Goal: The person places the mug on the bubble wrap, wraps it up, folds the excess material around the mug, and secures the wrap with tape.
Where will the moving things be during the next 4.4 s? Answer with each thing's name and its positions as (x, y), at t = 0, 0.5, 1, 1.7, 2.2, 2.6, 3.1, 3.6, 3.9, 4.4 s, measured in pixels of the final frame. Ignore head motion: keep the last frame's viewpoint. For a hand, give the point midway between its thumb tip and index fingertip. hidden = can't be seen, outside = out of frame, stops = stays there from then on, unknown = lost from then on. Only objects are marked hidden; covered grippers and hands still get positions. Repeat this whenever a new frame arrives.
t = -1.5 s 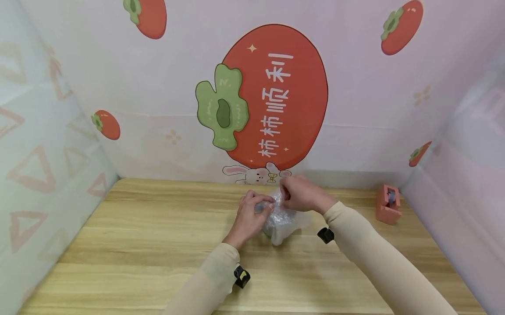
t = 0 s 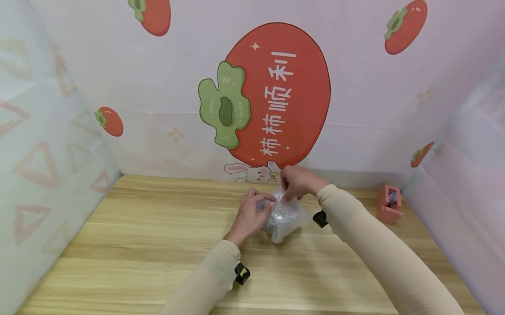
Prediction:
right hand: (281, 198) (283, 193) (283, 189) (280, 196) (281, 196) (279, 205) (281, 204) (287, 204) (292, 214) unknown

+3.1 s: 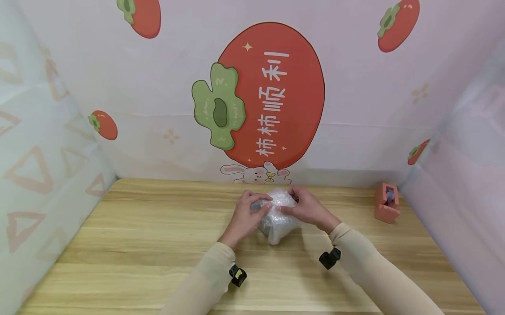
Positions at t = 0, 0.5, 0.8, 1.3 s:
right hand: (278, 205) (284, 205) (289, 215) unknown

